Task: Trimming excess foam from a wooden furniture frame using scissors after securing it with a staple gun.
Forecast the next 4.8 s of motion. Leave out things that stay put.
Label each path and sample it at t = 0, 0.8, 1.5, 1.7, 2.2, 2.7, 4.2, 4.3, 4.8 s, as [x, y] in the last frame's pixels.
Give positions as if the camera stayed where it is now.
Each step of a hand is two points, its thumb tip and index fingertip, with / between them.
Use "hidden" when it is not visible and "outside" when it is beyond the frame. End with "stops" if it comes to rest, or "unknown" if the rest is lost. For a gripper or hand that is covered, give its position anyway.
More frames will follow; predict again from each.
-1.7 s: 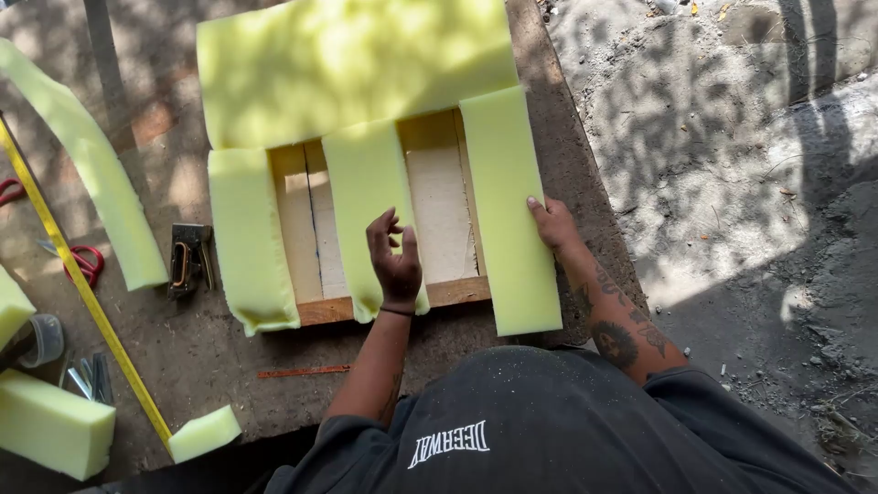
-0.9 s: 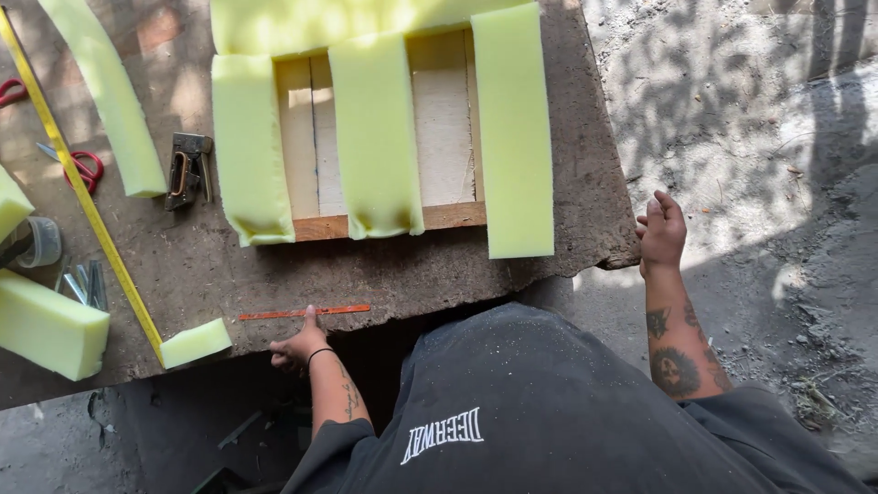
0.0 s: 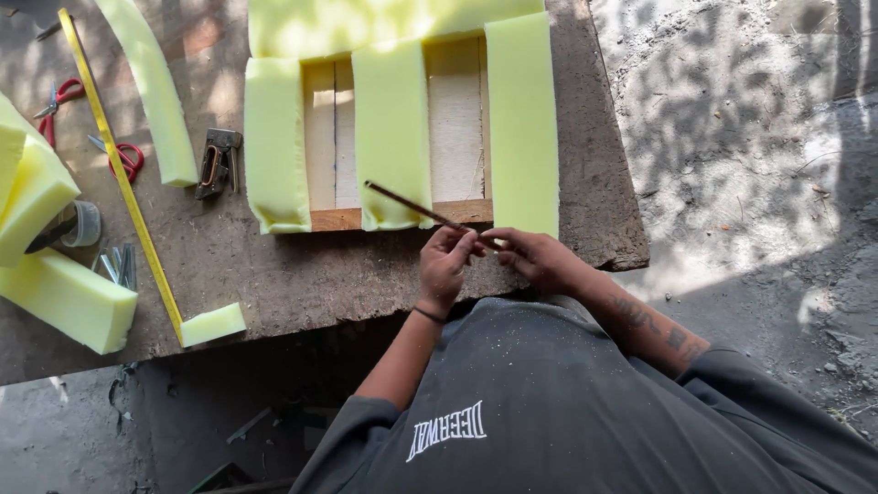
orange hacksaw blade: [436, 217] [509, 219] [498, 222] [548, 218] [576, 222] [629, 219] [592, 199] stops
metal staple gun: [219, 162] [219, 162] [219, 162] [219, 162] [219, 162] [219, 162] [211, 164] [213, 159] [173, 175]
small squarish yellow foam block: hidden hidden hidden hidden hidden [523, 253] [341, 292] stops
left hand: [477, 233]/[475, 234] [500, 263]/[478, 230] [515, 238]/[507, 203] [519, 238]/[509, 201] [513, 241]/[509, 206] [508, 249]/[501, 204] [230, 189]/[202, 182] [233, 184]/[207, 181] [187, 190]/[187, 185]
right hand: [499, 254]/[482, 233] [549, 223]/[538, 221] [552, 221]/[544, 224] [607, 219]/[598, 220] [634, 223]/[623, 224] [682, 224]/[673, 219] [536, 221]/[534, 175] [535, 222]/[534, 176] [523, 218]/[532, 169]

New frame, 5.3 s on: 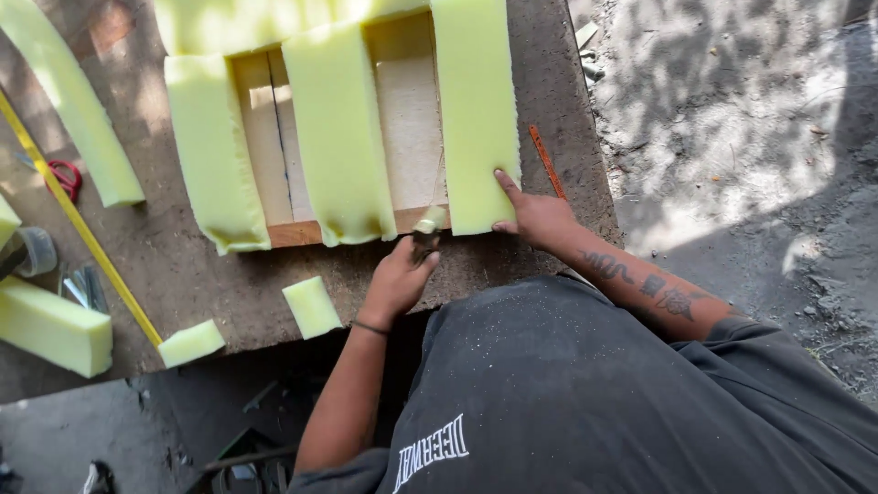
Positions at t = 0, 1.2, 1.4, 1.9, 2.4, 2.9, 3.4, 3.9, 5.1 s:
metal staple gun: [427, 233] [480, 217] [493, 220] [493, 213] [330, 159] [329, 168] stops
wide rectangular yellow foam strip: [477, 113] [485, 96] [487, 98] [478, 100] [478, 107] [478, 104] [480, 126] [481, 118] [483, 119]
left hand: [442, 255]/[431, 242] [472, 249]/[466, 246] [492, 249]/[477, 243] [495, 240]/[485, 238] [354, 178]/[329, 174] [462, 15]/outside [466, 29]/[467, 8] [466, 9]/[466, 11] [375, 158]/[327, 150]
right hand: [494, 231]/[498, 175] [542, 195]/[496, 171] [545, 191]/[495, 169] [505, 170]/[503, 174] [470, 53]/outside [476, 28]/outside [479, 21]/[481, 7] [481, 9]/[482, 11] [492, 8]/[496, 1]

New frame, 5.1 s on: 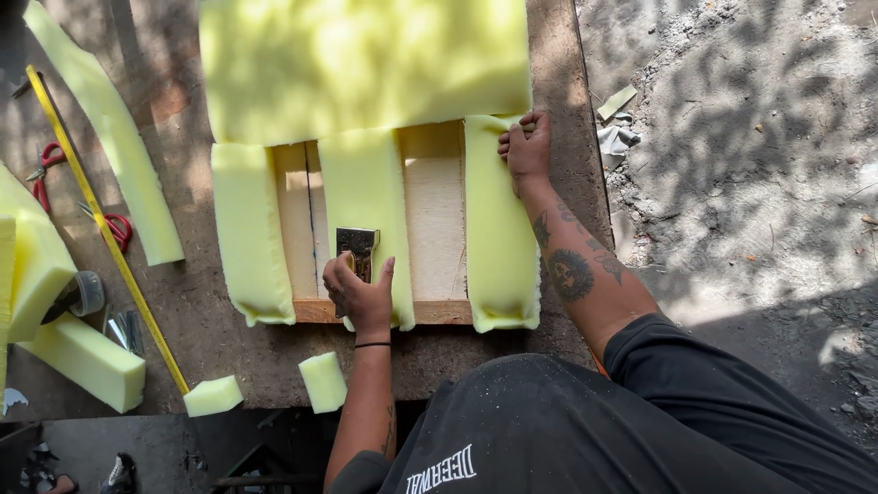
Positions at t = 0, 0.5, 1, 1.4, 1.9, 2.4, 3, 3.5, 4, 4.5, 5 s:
metal staple gun: [355, 261] [355, 261] [355, 261] [355, 261] [352, 253] [473, 135] [502, 111] [509, 107] [429, 187] [276, 369] [269, 356]
left hand: [392, 260]/[348, 252] [485, 127]/[486, 118] [488, 131]/[488, 124] [444, 165]/[439, 162] [375, 267]/[356, 270] [490, 133]/[473, 137] [497, 132]/[487, 136] [503, 132]/[491, 130] [449, 183]/[436, 208] [269, 358]/[275, 369] [249, 348]/[236, 357]
right hand: [518, 123]/[523, 118] [515, 123]/[516, 119] [514, 129]/[508, 122] [511, 127]/[506, 123] [510, 126]/[507, 120] [514, 122]/[521, 116] [522, 126]/[523, 116] [527, 130]/[526, 120] [508, 120]/[511, 107] [469, 119]/[473, 116] [504, 77]/[504, 62]

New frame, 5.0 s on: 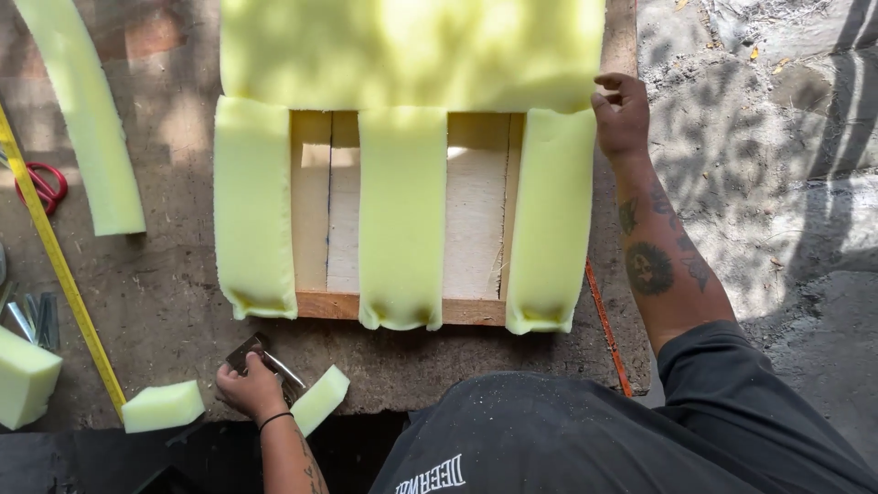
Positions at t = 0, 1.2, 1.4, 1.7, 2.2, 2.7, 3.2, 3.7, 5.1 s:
orange hacksaw blade: [608, 329] [608, 329] [608, 329] [608, 329] [612, 315] [599, 324] [621, 368] [225, 285] hidden
foam-padded wooden furniture frame: [407, 126] [407, 126] [407, 126] [407, 126] [407, 126] [407, 126] [407, 126] [407, 126] [399, 18]
wide rectangular yellow foam strip: [551, 220] [551, 220] [551, 220] [551, 220] [551, 220] [551, 220] [551, 220] [551, 220] [602, 119]
small squarish yellow foam block: [320, 399] [320, 399] [320, 399] [320, 399] [320, 399] [195, 459] [81, 321] [23, 259] [23, 259]
small angled yellow foam block: [162, 408] [162, 408] [162, 408] [162, 408] [162, 408] [174, 402] [13, 261] [42, 118] [42, 118]
left hand: [248, 355]/[226, 365] [555, 104]/[551, 94] [489, 146]/[490, 135] [342, 328]/[330, 324] [263, 347]/[235, 349] [198, 432]/[175, 422] [17, 304]/outside [214, 308]/[247, 312] [51, 51]/[37, 1]
right hand: [594, 93]/[598, 78] [589, 103]/[595, 89] [578, 120]/[600, 87] [620, 126]/[626, 104] [606, 326]/[627, 310] [600, 342]/[606, 338] [623, 375]/[629, 375] [253, 337]/[250, 324] [722, 32]/outside

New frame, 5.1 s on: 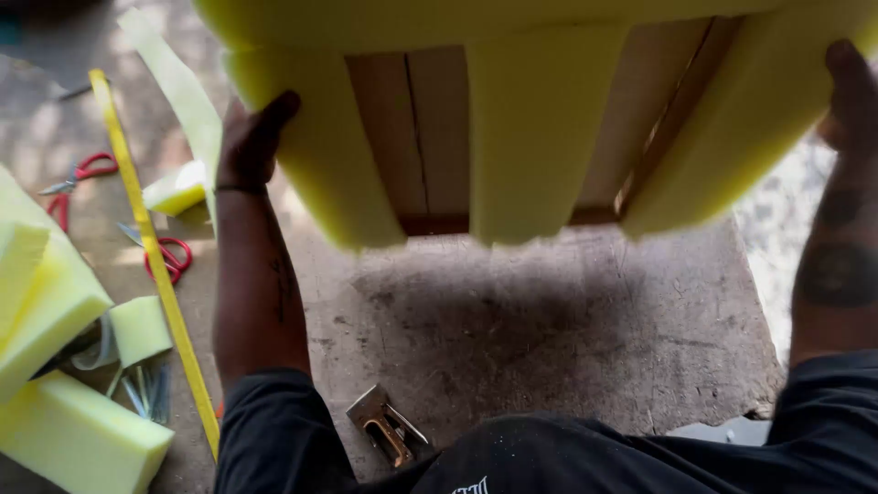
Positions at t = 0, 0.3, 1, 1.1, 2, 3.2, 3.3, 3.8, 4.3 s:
orange hacksaw blade: hidden [254, 344] [254, 344] [254, 344] [254, 334] [327, 356] [323, 342] [348, 325] [335, 298]
metal staple gun: [387, 427] [387, 427] [387, 427] [382, 407] [270, 404] stops
foam-padded wooden furniture frame: [546, 62] [560, 135] [528, 216] stops
left hand: [292, 100]/[278, 65] [335, 158]/[314, 117] [380, 374]/[336, 363] [419, 401]/[363, 393] [259, 335]/[249, 340] [338, 346]/[341, 339] [344, 326]/[348, 326] [365, 301]/[362, 304] [364, 289]/[365, 290]

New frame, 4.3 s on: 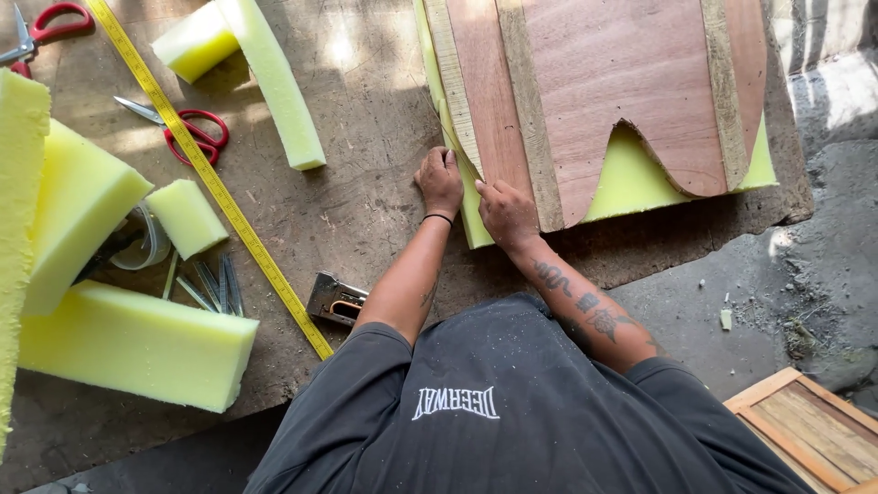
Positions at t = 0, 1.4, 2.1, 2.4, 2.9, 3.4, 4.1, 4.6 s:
orange hacksaw blade: [456, 140] [471, 155] [495, 192] [473, 161] [480, 167] [497, 194] [515, 220] [649, 335]
triangular yellow foam wedge: hidden hidden hidden hidden hidden [485, 210] [484, 212] [445, 238]
left hand: [452, 149]/[449, 152] [461, 156]/[455, 162] [459, 153]/[455, 160] [458, 153]/[455, 160] [457, 154]/[454, 159] [456, 155]/[452, 160] [453, 162]/[448, 167] [387, 207]/[393, 214]
right hand: [485, 198]/[475, 186] [505, 217]/[504, 209] [531, 238]/[526, 237] [515, 223]/[511, 223] [525, 231]/[521, 232] [538, 246]/[531, 244] [543, 261]/[540, 259] [651, 356]/[652, 334]

